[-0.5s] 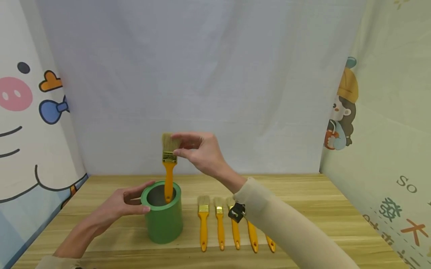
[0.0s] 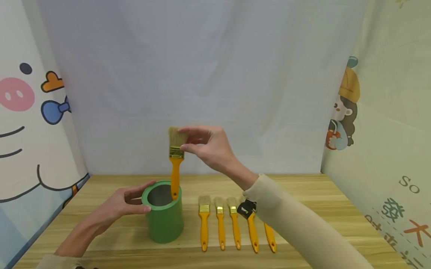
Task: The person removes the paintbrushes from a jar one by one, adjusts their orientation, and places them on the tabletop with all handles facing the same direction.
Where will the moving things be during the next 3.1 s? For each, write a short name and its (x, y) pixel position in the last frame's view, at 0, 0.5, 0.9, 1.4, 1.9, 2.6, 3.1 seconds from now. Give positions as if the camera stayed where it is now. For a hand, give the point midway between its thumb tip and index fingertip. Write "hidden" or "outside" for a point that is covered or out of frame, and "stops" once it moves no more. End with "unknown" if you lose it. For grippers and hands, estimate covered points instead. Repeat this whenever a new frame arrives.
yellow-handled paintbrush: (176, 162) (190, 180) (201, 195) (227, 203) (254, 210) (281, 219) (283, 222)
right hand: (180, 141) (190, 157) (200, 170) (224, 178) (248, 182) (272, 191) (273, 196)

